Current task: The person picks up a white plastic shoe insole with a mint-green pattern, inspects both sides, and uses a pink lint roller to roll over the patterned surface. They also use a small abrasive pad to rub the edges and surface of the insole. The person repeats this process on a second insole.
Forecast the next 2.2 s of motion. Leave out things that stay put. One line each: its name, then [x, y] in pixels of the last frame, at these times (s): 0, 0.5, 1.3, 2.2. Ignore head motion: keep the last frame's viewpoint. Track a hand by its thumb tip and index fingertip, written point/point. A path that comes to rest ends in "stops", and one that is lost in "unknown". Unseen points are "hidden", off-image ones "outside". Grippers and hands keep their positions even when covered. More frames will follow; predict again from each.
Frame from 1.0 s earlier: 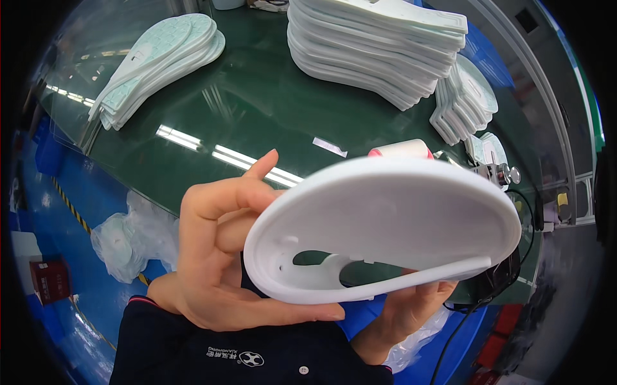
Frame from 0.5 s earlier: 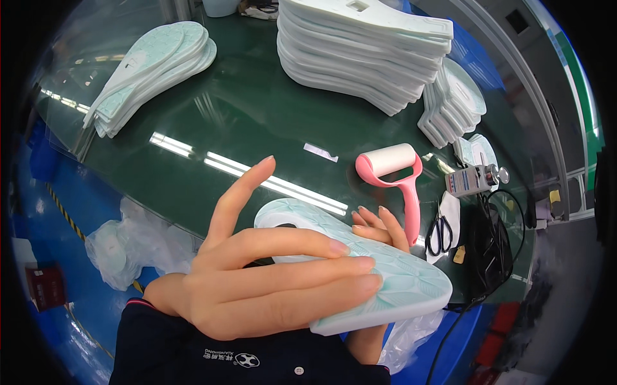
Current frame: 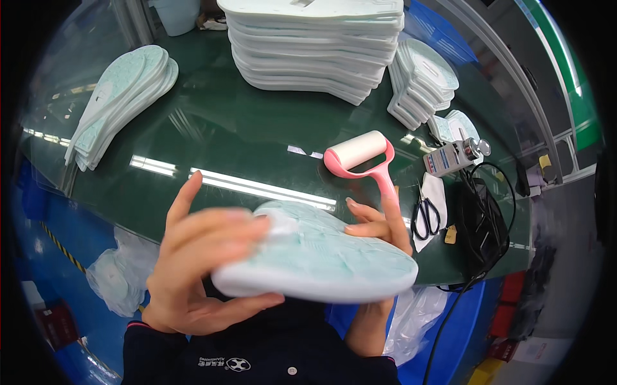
white plastic insole with mint-green pattern: [314, 255] [320, 221] [340, 249] [334, 248]
left hand: [274, 301]/[232, 230] [284, 245]/[282, 218] [262, 249]/[250, 222] [303, 278]/[285, 245]
right hand: [343, 251]/[380, 196] [350, 257]/[423, 198] [363, 297]/[440, 212] [363, 239]/[381, 196]

